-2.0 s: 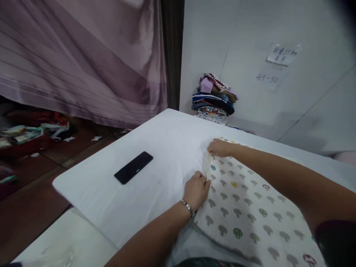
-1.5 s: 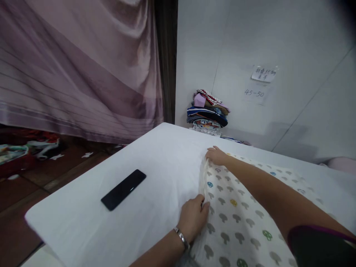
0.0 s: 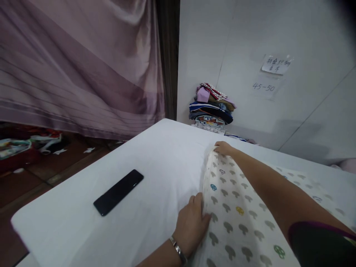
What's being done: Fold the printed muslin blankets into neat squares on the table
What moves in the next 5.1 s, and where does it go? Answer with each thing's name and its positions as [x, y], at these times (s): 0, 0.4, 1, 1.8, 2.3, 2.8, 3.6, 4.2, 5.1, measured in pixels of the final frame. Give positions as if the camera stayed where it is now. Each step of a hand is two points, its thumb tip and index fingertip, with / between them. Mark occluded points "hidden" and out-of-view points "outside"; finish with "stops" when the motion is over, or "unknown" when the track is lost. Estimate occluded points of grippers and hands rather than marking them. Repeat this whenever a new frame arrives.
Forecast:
mushroom-print muslin blanket: [253, 211] [257, 209] [235, 204] [239, 205] [244, 208] [253, 212] [249, 209] [247, 206] [248, 208]
left hand: [206, 217]/[204, 201] [208, 217]/[204, 216] [181, 203]/[178, 201] [182, 203]/[180, 201] [185, 199]/[181, 200] [189, 197]/[183, 195] [183, 200]/[180, 200] [183, 200]/[180, 200] [187, 193]/[181, 193]
right hand: [216, 150]/[215, 149] [225, 143]/[223, 142] [210, 145]/[209, 141] [202, 156]/[204, 150] [213, 160]/[214, 152] [334, 210]/[334, 205] [222, 156]/[225, 153] [207, 156]/[205, 150] [240, 162]/[242, 155]

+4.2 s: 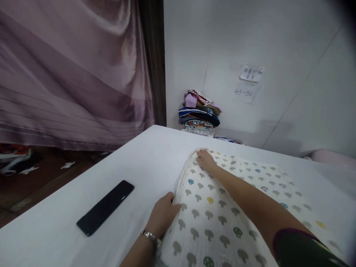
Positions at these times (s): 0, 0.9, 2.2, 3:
mushroom-print muslin blanket: [236, 202] [236, 204] [241, 208] [257, 220]
left hand: [176, 205]/[173, 206] [180, 198]/[174, 199] [186, 200]/[177, 202] [195, 239]/[177, 216]
right hand: [197, 159]/[196, 154] [228, 162]/[230, 155] outside outside

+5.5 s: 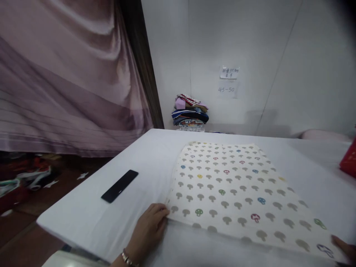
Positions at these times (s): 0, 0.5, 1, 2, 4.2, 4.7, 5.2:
left hand: [166, 219]/[170, 216] [180, 189]/[181, 182] [192, 177]/[185, 167] [200, 148]/[193, 144] [171, 202]/[168, 192] [177, 166]/[175, 167] [179, 160]/[178, 161]

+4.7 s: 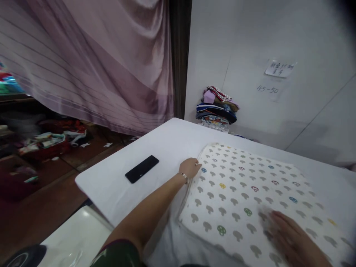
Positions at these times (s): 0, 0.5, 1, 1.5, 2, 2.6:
mushroom-print muslin blanket: [253, 194] [250, 191] [250, 193] [248, 194] [245, 194] [251, 199]
left hand: [201, 165]/[198, 165] [201, 158]/[200, 158] [204, 157]/[199, 156] [205, 163]/[198, 158] [199, 195]/[192, 187] [205, 201]/[201, 199]
right hand: [264, 230]/[260, 214] [219, 201]/[216, 189] [219, 200]/[215, 189] [287, 218]/[284, 206] outside outside/[354, 263]

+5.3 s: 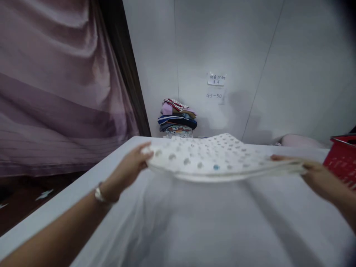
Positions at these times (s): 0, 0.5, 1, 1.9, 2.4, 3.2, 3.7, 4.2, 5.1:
mushroom-print muslin blanket: [217, 154] [204, 182] [210, 186] [209, 186] [211, 184] [209, 184] [208, 185] [207, 186] [209, 192]
left hand: [155, 153]/[154, 144] [145, 215]/[143, 205] [173, 227]/[173, 214] [274, 242]/[269, 249] [279, 254]/[285, 251] [265, 248]/[274, 246] [248, 247]/[256, 252] [253, 258]/[257, 258] [159, 247]/[163, 240]

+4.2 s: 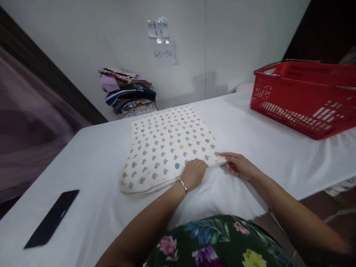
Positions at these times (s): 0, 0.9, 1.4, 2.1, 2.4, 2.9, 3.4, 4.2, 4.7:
left hand: [205, 170]/[208, 169] [136, 197]/[140, 192] [153, 191]/[155, 187] [158, 193]/[157, 188] [163, 186]/[164, 183] [168, 180]/[169, 182] [168, 186]/[168, 184] [168, 182]/[168, 183] [164, 180]/[169, 176]
right hand: [226, 159]/[222, 153] [223, 163]/[222, 162] [222, 162]/[222, 162] [222, 161]/[222, 161] [221, 162]/[221, 158] [192, 171]/[190, 172] [195, 174]/[192, 174] [195, 172]/[192, 171] [198, 168]/[193, 166]

